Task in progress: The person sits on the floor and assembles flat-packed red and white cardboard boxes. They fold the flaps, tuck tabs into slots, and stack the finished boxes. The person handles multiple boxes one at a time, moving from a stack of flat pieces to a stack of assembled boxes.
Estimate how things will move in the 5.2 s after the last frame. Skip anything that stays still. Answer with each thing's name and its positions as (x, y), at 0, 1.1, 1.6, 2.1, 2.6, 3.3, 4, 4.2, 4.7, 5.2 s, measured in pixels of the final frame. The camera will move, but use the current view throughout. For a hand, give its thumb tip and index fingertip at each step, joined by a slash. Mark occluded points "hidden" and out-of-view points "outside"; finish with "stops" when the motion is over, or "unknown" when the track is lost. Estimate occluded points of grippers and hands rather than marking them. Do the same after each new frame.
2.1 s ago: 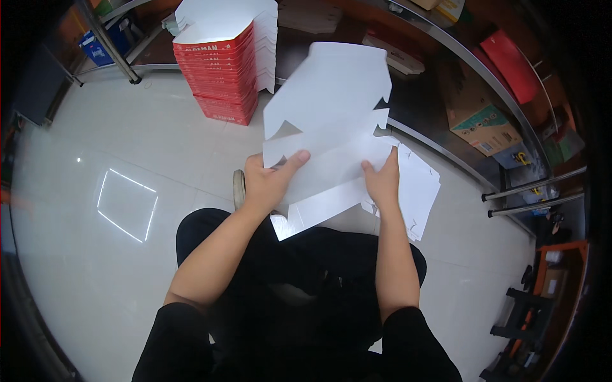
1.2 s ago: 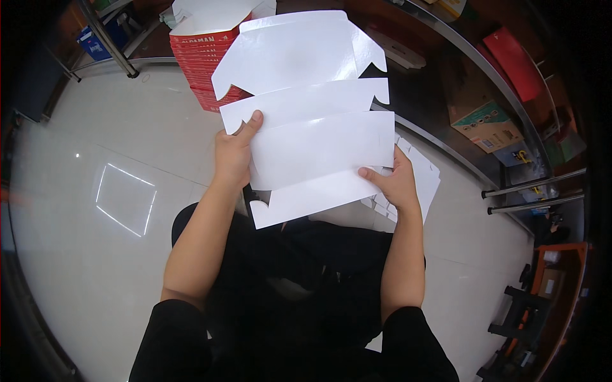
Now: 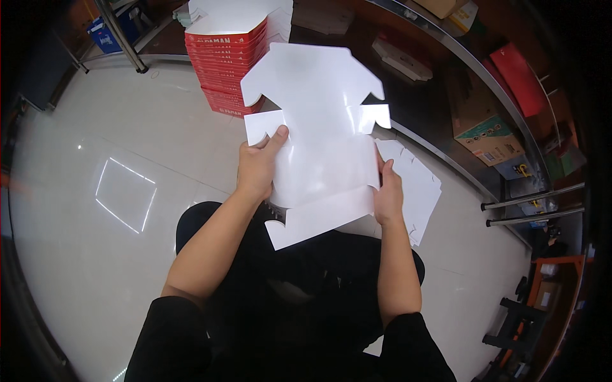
bundle of flat box blanks: (318, 143) (340, 149) (350, 143) (277, 169) (353, 145) (358, 146) (354, 148) (359, 141) (346, 140) (349, 139)
left hand: (285, 128)/(285, 131) (306, 143)/(299, 142) (306, 164)/(300, 150) (292, 149)/(292, 142) (305, 154)/(312, 148) (317, 171)/(314, 166) (317, 196)/(320, 183) (328, 190)/(329, 177) (316, 163)/(305, 140) (321, 178)/(307, 148)
right hand: (376, 163)/(372, 151) (397, 154)/(378, 175) (384, 159)/(378, 168) (303, 210)/(324, 166) (358, 189)/(369, 168) (379, 187)/(380, 160) (392, 184)/(389, 157) (398, 185)/(395, 156) (410, 171)/(399, 149) (391, 156)/(396, 152)

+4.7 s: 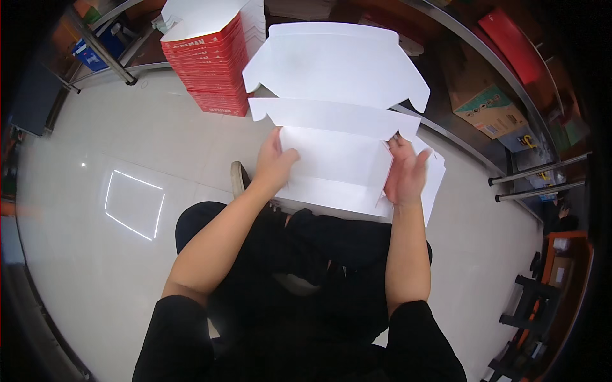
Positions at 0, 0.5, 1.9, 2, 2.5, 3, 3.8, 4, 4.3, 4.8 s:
bundle of flat box blanks: (335, 122) (338, 121) (338, 126) (333, 122) (326, 119) (324, 109) (322, 126) (364, 112) (380, 106) (391, 116)
left hand: (306, 149)/(294, 128) (313, 165)/(295, 135) (309, 170)/(300, 143) (307, 159)/(297, 134) (275, 117)/(272, 112) (267, 121)/(273, 117) (272, 114)/(278, 118) (251, 101)/(265, 106) (306, 132)/(302, 117) (305, 152)/(313, 139)
right hand: (404, 148)/(392, 126) (384, 134)/(389, 130) (388, 142)/(379, 141) (383, 145)/(373, 136) (362, 167)/(367, 134) (343, 173)/(361, 142) (360, 168)/(361, 139) (391, 151)/(393, 132) (407, 146)/(405, 133) (405, 149)/(404, 137)

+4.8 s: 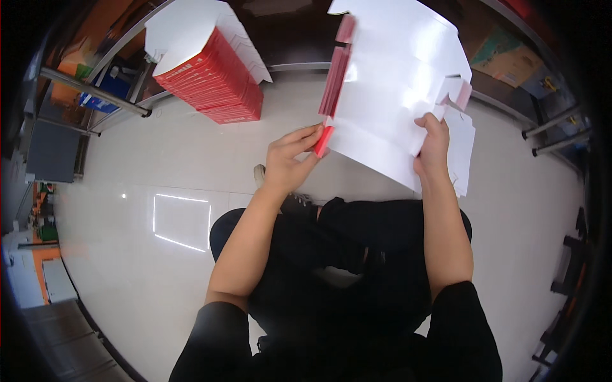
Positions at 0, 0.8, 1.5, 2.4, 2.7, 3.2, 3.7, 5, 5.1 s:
bundle of flat box blanks: (394, 86) (389, 112) (348, 103) (331, 113) (337, 116) (344, 108) (331, 120) (336, 137) (327, 113)
left hand: (315, 145)/(320, 129) (330, 170)/(320, 140) (263, 123)/(273, 125) (262, 122)/(274, 117) (259, 123)/(272, 120) (256, 120)/(273, 115) (276, 115)/(290, 116) (317, 131)/(302, 123) (317, 129)/(295, 115)
right hand: (419, 117)/(417, 104) (402, 118)/(397, 105) (374, 120)/(388, 105) (387, 120)/(384, 109) (383, 130)/(374, 121) (367, 148)/(369, 132) (379, 121)/(403, 101) (350, 134)/(355, 139) (354, 133)/(359, 135)

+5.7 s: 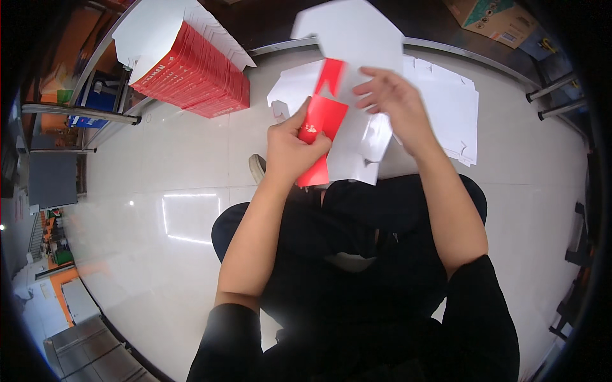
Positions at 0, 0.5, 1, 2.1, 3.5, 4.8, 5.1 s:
red and white cardboard box: (342, 110) (338, 113) (337, 110) (317, 95) (341, 128) (337, 121) (339, 109)
left hand: (324, 135)/(314, 103) (314, 132)/(295, 99) (324, 128)/(306, 100) (307, 120)/(289, 99) (338, 131)/(311, 96) (330, 131)/(306, 92) (321, 125)/(290, 87)
right hand: (362, 98)/(358, 77) (340, 116)/(348, 103) (333, 116)/(343, 106) (336, 125)/(338, 121) (353, 107)/(346, 99) (341, 114)/(354, 105) (340, 131)/(344, 109)

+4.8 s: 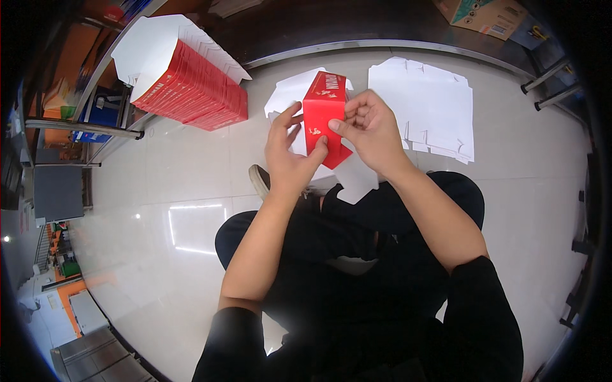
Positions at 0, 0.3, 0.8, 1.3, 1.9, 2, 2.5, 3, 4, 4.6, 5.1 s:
red and white cardboard box: (330, 129) (332, 116) (329, 112) (345, 108) (294, 111) (286, 115) (175, 184) (206, 191) stops
red and white cardboard box: hidden hidden hidden hidden hidden hidden hidden hidden (327, 78) (290, 68) (338, 109)
left hand: (322, 139)/(296, 103) (314, 134)/(282, 99) (293, 125)/(264, 105) (324, 139)/(303, 105) (248, 118)/(243, 118) (244, 128)/(250, 132) (163, 209)/(166, 204) (189, 219)/(198, 221) (240, 102)/(259, 104) (269, 113)/(264, 92) (321, 131)/(308, 107)
right hand: (332, 122)/(344, 112) (331, 138)/(334, 117) (331, 141)/(333, 135) (332, 140)/(337, 131) (345, 137)/(344, 138) (341, 134)/(337, 136) (353, 131)/(359, 114) (372, 121)/(372, 118) (417, 64)/(417, 61) (380, 71)/(391, 61) (351, 100)/(355, 92)

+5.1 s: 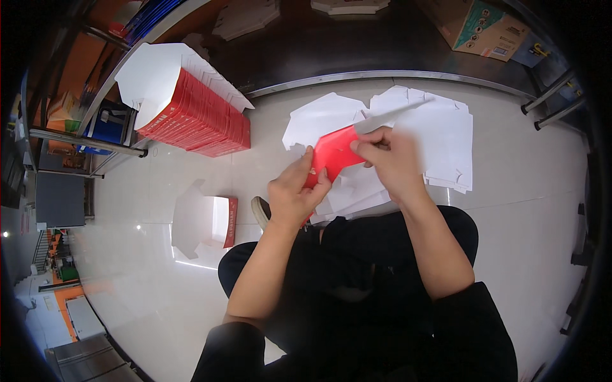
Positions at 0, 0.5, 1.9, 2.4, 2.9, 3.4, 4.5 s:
red and white cardboard box: (339, 151) (338, 156) (328, 131) (310, 128) (337, 147) (335, 177) (320, 167)
left hand: (323, 171)/(310, 148) (308, 166)/(296, 150) (308, 166)/(279, 141) (293, 155)/(261, 135) (324, 178)/(304, 138) (319, 182)/(307, 153) (307, 172)/(287, 144)
right hand: (353, 144)/(356, 133) (323, 167)/(335, 157) (331, 168)/(333, 169) (340, 182)/(348, 158) (346, 148)/(331, 133) (347, 147)/(341, 138) (338, 160)/(355, 146)

